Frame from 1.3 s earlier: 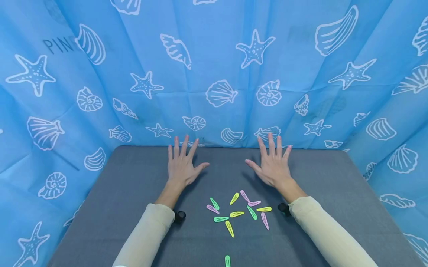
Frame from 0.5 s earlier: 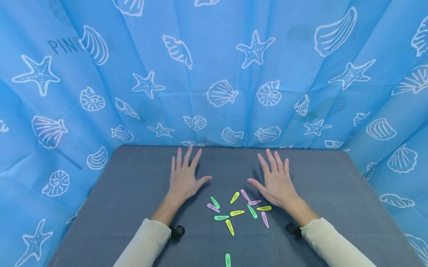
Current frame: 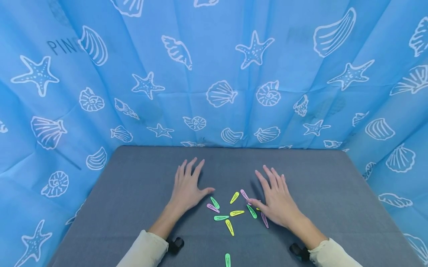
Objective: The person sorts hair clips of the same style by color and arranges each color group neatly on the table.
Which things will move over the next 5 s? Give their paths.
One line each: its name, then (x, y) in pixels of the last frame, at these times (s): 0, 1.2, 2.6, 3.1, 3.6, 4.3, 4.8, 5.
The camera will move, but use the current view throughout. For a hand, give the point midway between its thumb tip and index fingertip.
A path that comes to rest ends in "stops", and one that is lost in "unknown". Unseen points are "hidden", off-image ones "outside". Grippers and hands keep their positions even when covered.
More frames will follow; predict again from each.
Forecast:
pink hair clip: (213, 208) (212, 208) (208, 196) (191, 177) (185, 161) (184, 158) stops
left hand: (213, 175) (214, 205) (212, 192) (197, 170) (191, 155) (191, 157) (188, 160) (188, 160)
right hand: (256, 186) (258, 202) (259, 202) stops

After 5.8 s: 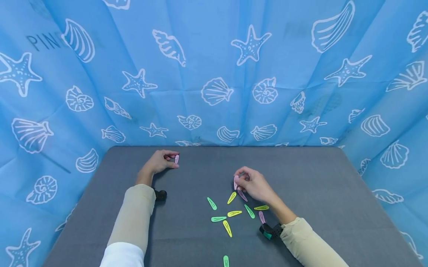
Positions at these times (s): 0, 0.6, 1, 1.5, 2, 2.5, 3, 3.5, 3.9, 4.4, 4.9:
pink hair clip: (236, 182) (203, 167) (192, 159) stops
pink hair clip: (242, 195) (242, 195) (242, 195) (242, 195) (242, 195) (242, 195) (242, 195) (242, 195) (242, 195) (242, 191) (220, 184)
right hand: (239, 179) (207, 162) (195, 155) (194, 155) (192, 153) unknown

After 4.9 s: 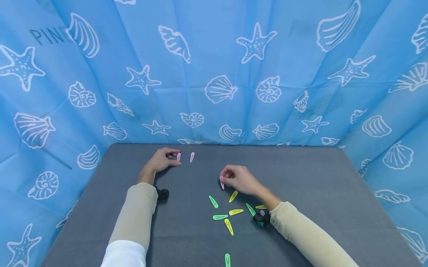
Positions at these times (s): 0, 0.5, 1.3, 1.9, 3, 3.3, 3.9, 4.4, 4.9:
pink hair clip: (222, 182) (195, 178) (176, 176) stops
pink hair clip: (263, 216) (263, 216) (263, 216) (263, 216) (263, 216) (263, 216) (263, 216) (264, 218) (243, 202)
right hand: (224, 180) (198, 175) (181, 172) (184, 170) (239, 193) (253, 201) (266, 216) (264, 214) (245, 197)

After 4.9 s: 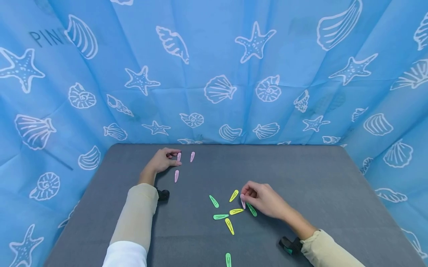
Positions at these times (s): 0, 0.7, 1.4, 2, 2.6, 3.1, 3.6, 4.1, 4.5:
pink hair clip: (243, 202) (204, 179) (189, 175) stops
left hand: (185, 157) (185, 157) (185, 156) (183, 152) (183, 141) (199, 155) (213, 181) (221, 202) (220, 203)
right hand: (245, 197) (209, 174) (194, 170) (195, 166) (219, 159) (237, 174) (249, 196) (255, 208) (256, 210)

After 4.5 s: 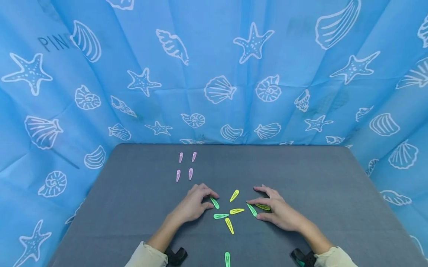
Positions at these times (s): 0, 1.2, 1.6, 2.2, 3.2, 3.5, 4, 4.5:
green hair clip: (215, 202) (174, 194) stops
green hair clip: (252, 210) (252, 210) (252, 210) (251, 208) (242, 202) (234, 196) (204, 194) (187, 196)
left hand: (220, 202) (180, 189) (177, 192) (178, 196) stops
right hand: (256, 210) (255, 210) (255, 210) (257, 211) (250, 200) (238, 192) (207, 190) (191, 193)

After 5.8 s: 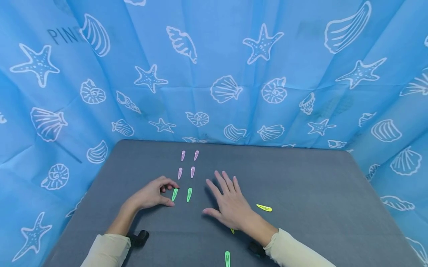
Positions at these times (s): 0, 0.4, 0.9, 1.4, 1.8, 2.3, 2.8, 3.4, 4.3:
green hair clip: (221, 215) (221, 215) (220, 215) (216, 218) (205, 215) (177, 220) (166, 223) stops
right hand: (209, 196) (217, 206) (222, 216) (222, 217) (208, 215) (181, 217) (171, 219) (175, 212) (219, 220)

